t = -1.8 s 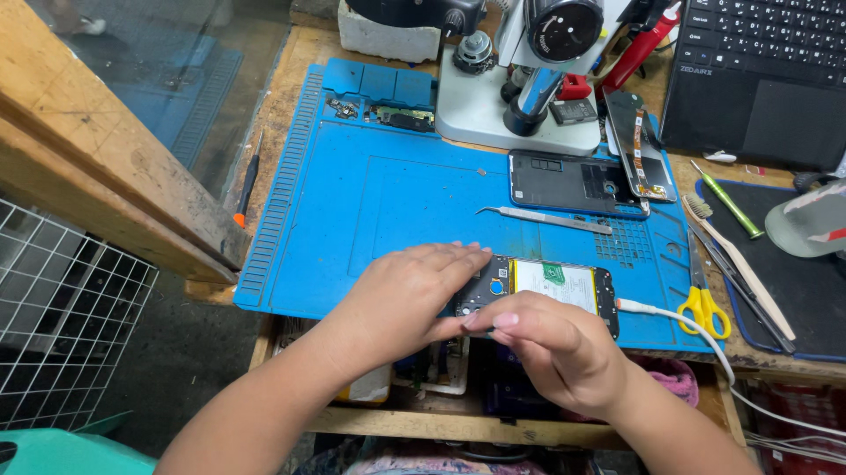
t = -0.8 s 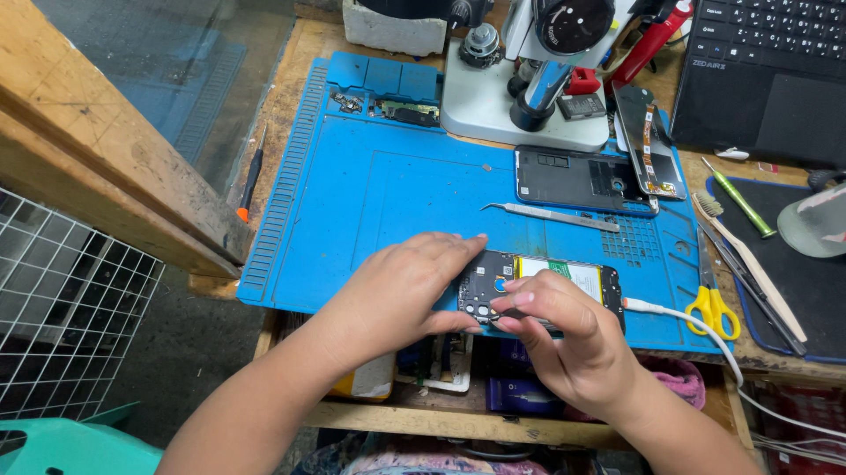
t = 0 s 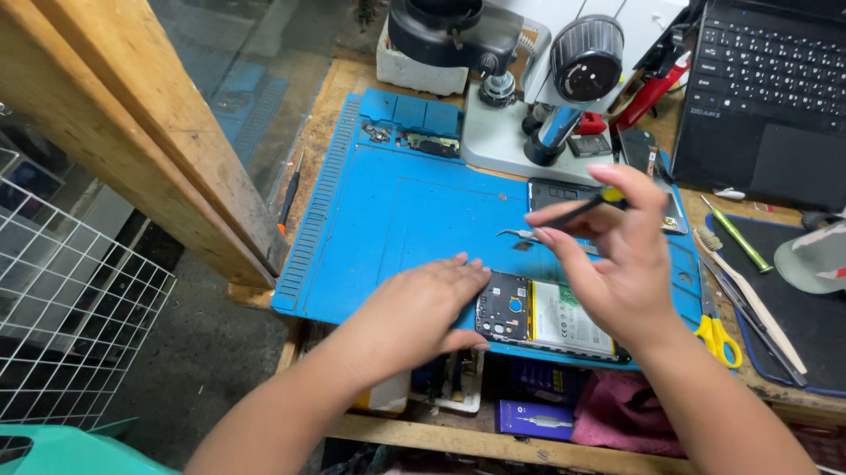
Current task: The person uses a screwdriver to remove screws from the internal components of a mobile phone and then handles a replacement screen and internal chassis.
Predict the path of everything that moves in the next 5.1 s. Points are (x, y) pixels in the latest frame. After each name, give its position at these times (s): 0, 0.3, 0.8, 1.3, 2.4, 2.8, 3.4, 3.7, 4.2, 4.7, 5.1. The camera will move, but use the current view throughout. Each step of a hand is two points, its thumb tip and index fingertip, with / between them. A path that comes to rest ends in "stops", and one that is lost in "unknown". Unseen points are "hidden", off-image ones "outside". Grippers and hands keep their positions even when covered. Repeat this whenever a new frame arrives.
black precision screwdriver with yellow cap: (568, 215) (504, 182) (504, 171) (533, 175) (544, 256) (546, 255) (549, 253) (513, 267) (510, 272) (517, 273) (519, 274)
left hand: (481, 349)/(484, 271) (487, 350)/(482, 272) (485, 352)/(482, 273) (485, 351)/(484, 265) (478, 352)/(486, 248) (482, 352)/(489, 244) (481, 351)/(488, 244) (482, 350)/(490, 243) (484, 350)/(490, 246) (480, 356)/(477, 223) (488, 355)/(485, 216)
right hand: (546, 235)/(593, 174) (489, 197)/(512, 139) (491, 187)/(510, 134) (511, 198)/(546, 132) (528, 262)/(562, 220) (528, 263)/(562, 222) (523, 267)/(562, 217) (500, 290)/(514, 236) (516, 296)/(513, 255) (509, 284)/(513, 246) (515, 299)/(522, 262)

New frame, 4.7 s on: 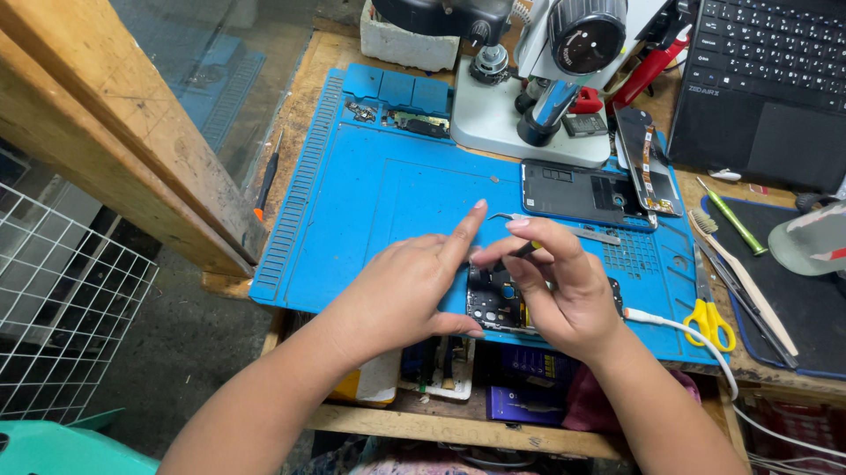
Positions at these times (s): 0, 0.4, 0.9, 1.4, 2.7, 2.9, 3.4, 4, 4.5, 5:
black precision screwdriver with yellow cap: (516, 255) (518, 256) (517, 253) (517, 257) (523, 247) (522, 252) (497, 168) (503, 157) (534, 215) (534, 215)
left hand: (476, 341)/(474, 202) (484, 340)/(482, 194) (483, 342)/(481, 191) (481, 340)/(480, 192) (482, 344)/(483, 193) (477, 335)/(483, 228) (533, 382)/(541, 337) (534, 381)/(550, 334) (514, 355)/(528, 298) (514, 353)/(528, 297)
right hand: (507, 267)/(511, 227) (513, 282)/(522, 243) (512, 276)/(519, 235) (496, 279)/(511, 240) (516, 265)/(528, 212) (519, 271)/(530, 224) (484, 188)/(508, 124) (483, 180)/(516, 111) (525, 221)/(552, 173) (524, 219)/(550, 173)

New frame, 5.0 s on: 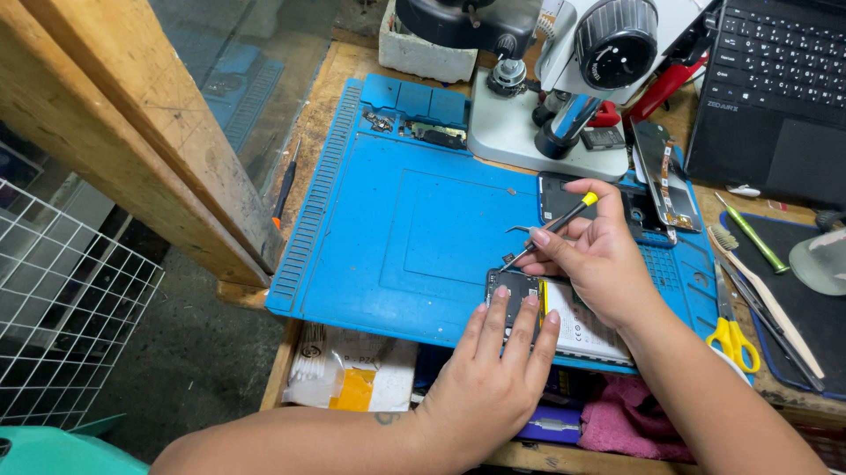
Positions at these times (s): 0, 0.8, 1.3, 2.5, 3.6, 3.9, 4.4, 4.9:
black precision screwdriver with yellow cap: (550, 230) (552, 229) (545, 241) (525, 237) (541, 230) (539, 182) (536, 181) (563, 173)
left hand: (532, 370)/(546, 313) (535, 370)/(546, 313) (533, 373)/(541, 320) (532, 370)/(541, 317) (532, 372)/(543, 319) (532, 374)/(543, 317) (533, 375)/(543, 318) (555, 425)/(549, 319)
right hand: (541, 234)/(566, 188) (541, 239)/(569, 187) (527, 264)/(559, 208) (521, 263)/(518, 206) (528, 250)/(547, 186) (525, 197)/(552, 148) (521, 193)/(554, 158) (545, 184)/(592, 136)

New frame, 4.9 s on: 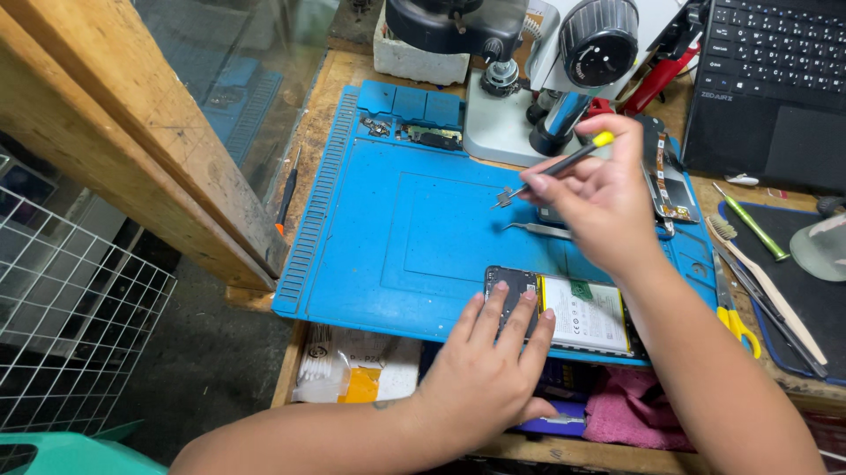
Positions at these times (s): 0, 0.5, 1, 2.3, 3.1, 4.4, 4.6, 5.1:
black precision screwdriver with yellow cap: (555, 168) (592, 239) (604, 251) (606, 277) (544, 303) (522, 296) (518, 301) (514, 311)
left hand: (555, 413)/(546, 310) (522, 294)/(508, 264) (518, 291)/(507, 281) (513, 291)/(506, 281) (491, 356)/(507, 254) (497, 343)/(508, 249) (496, 349)/(510, 248) (491, 348)/(509, 239)
right hand: (538, 179)/(582, 131) (587, 248)/(623, 198) (587, 263)/(643, 218) (573, 289)/(648, 264) (530, 323)/(576, 270) (497, 328)/(523, 262) (519, 319)/(529, 274) (523, 327)/(523, 294)

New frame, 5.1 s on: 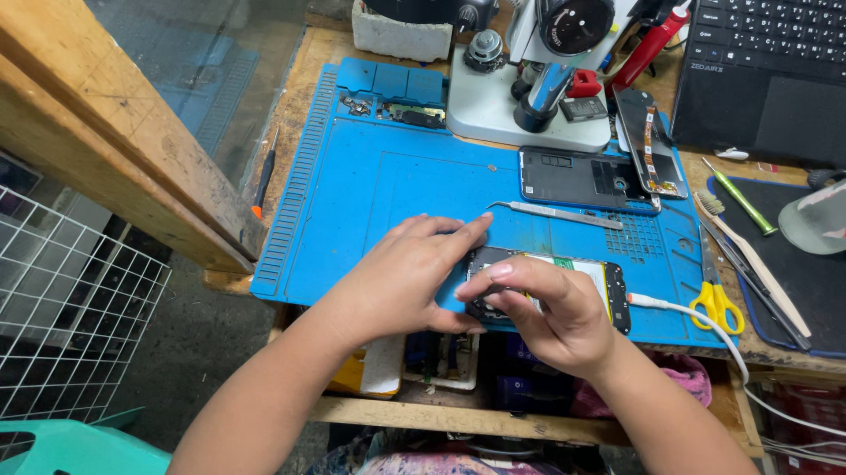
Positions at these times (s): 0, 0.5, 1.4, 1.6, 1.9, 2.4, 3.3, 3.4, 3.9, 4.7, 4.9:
black precision screwdriver with yellow cap: (489, 290) (490, 294) (479, 311) (478, 313) (542, 280) (597, 210) (577, 241) (574, 243) (575, 238) (633, 247) (648, 269)
left hand: (471, 329)/(488, 218) (474, 332)/(488, 221) (474, 329)/(488, 224) (477, 332)/(486, 230) (493, 334)/(485, 233) (514, 332)/(494, 244) (505, 280)/(508, 268) (502, 276)/(511, 269) (500, 270)/(511, 265) (505, 276)/(495, 265) (518, 307)/(504, 289)
right hand: (500, 306)/(497, 272) (488, 306)/(495, 271) (481, 312)/(490, 295) (486, 320)/(498, 301) (523, 302)/(577, 240) (581, 225)/(644, 162) (558, 262)/(615, 184) (560, 261)/(616, 179) (566, 256)/(615, 169) (599, 261)/(707, 194) (613, 281)/(741, 228)

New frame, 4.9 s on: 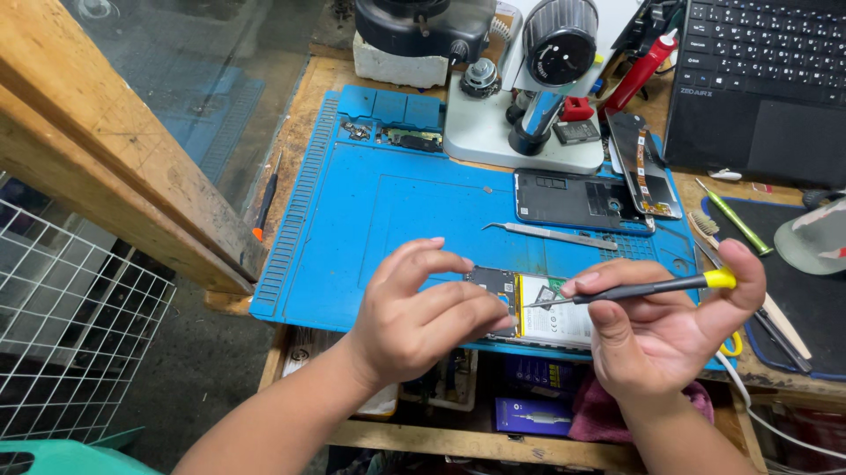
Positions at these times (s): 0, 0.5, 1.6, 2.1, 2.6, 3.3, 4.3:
black precision screwdriver with yellow cap: (631, 290) (625, 318) (624, 319) (618, 330) (617, 329) (613, 319) (582, 286)
left hand: (507, 328)/(492, 311) (506, 336)/(500, 322) (507, 334)/(496, 313) (513, 337)/(498, 309) (506, 326)/(497, 309) (494, 316)/(483, 306) (485, 297)/(491, 283)
right hand: (597, 302)/(716, 251) (585, 331)/(700, 284) (582, 325)/(692, 295) (573, 328)/(683, 317) (580, 329)/(682, 318) (572, 319)/(674, 296) (555, 300)/(632, 256)

